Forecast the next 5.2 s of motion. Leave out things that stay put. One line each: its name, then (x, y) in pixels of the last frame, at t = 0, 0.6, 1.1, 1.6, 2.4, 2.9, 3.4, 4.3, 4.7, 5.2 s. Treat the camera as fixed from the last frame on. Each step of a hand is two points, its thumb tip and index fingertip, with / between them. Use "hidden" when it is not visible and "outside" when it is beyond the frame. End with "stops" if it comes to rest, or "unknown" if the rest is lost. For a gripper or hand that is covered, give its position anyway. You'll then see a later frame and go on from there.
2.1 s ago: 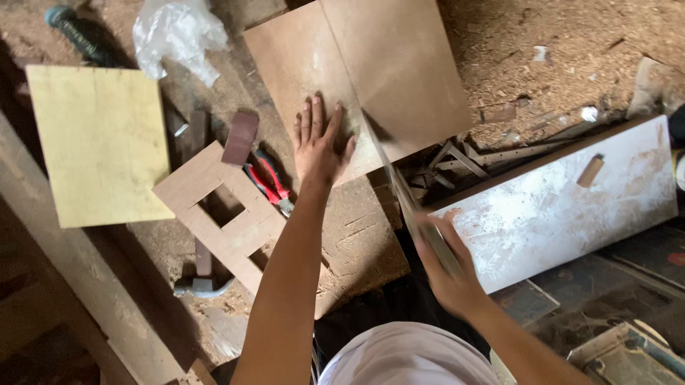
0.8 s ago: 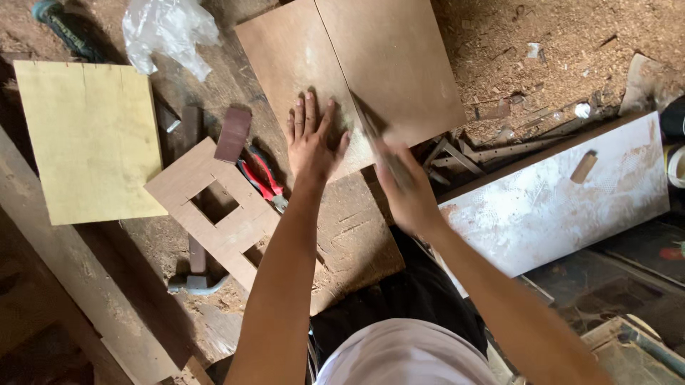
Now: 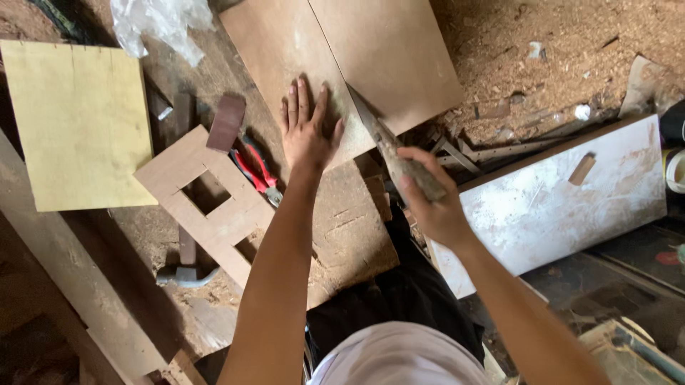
hand saw with wooden handle: (387, 144) (390, 146) (419, 189) (394, 156) (418, 191) (378, 126) (367, 112) (383, 134) (392, 151) (420, 188)
right hand: (404, 181)/(400, 160) (403, 175)/(397, 154) (446, 239)/(443, 211) (411, 194)/(405, 168) (443, 245)/(440, 218) (385, 155)/(380, 137) (372, 142)/(369, 125) (401, 173)/(396, 152) (409, 188)/(404, 165) (446, 238)/(444, 213)

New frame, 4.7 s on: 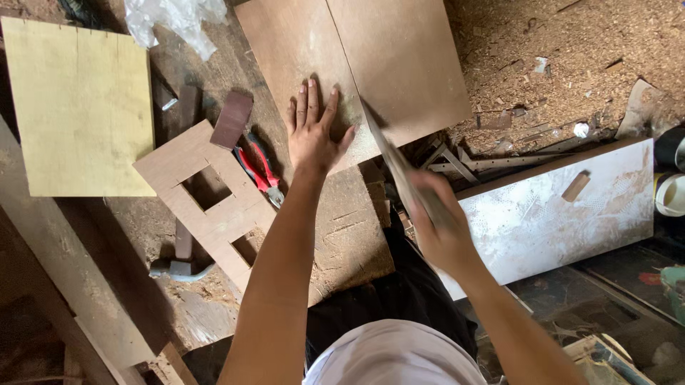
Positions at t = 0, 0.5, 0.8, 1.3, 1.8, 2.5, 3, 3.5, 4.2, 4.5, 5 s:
hand saw with wooden handle: (399, 167) (423, 205) (375, 116) (406, 180) (384, 125) (381, 136) (380, 136) (398, 162) (402, 169) (402, 166) (424, 201)
left hand: (356, 131)/(336, 87) (357, 129)/(337, 86) (357, 131)/(338, 87) (356, 128)/(335, 85) (358, 129)/(337, 85) (351, 124)/(335, 86) (360, 122)/(339, 81) (353, 119)/(339, 77) stops
right hand: (414, 205)/(410, 182) (447, 257)/(446, 232) (381, 149)/(379, 132) (423, 225)/(420, 199) (398, 161)/(399, 142) (388, 176)/(394, 156) (391, 182)/(389, 183) (411, 201)/(403, 199) (420, 202)/(415, 218) (426, 204)/(423, 224) (447, 255)/(438, 254)

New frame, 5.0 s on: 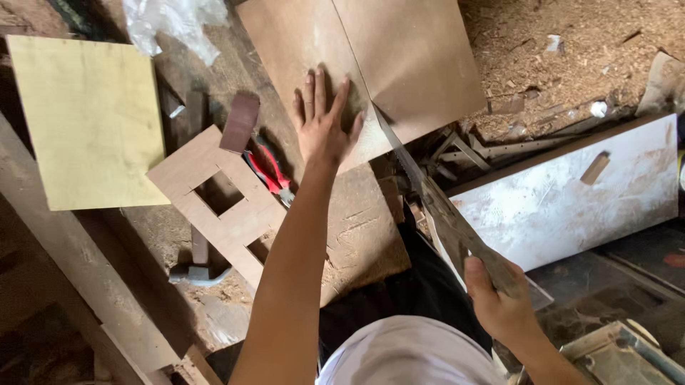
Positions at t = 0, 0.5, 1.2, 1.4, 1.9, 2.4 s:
hand saw with wooden handle: (437, 201) (415, 181) (426, 198) (423, 205) (423, 201) (398, 140)
right hand: (463, 257)/(453, 255) (434, 218)/(430, 233) (449, 239)/(439, 242) (446, 252)/(438, 263) (443, 245)/(435, 255) (407, 172)/(411, 200)

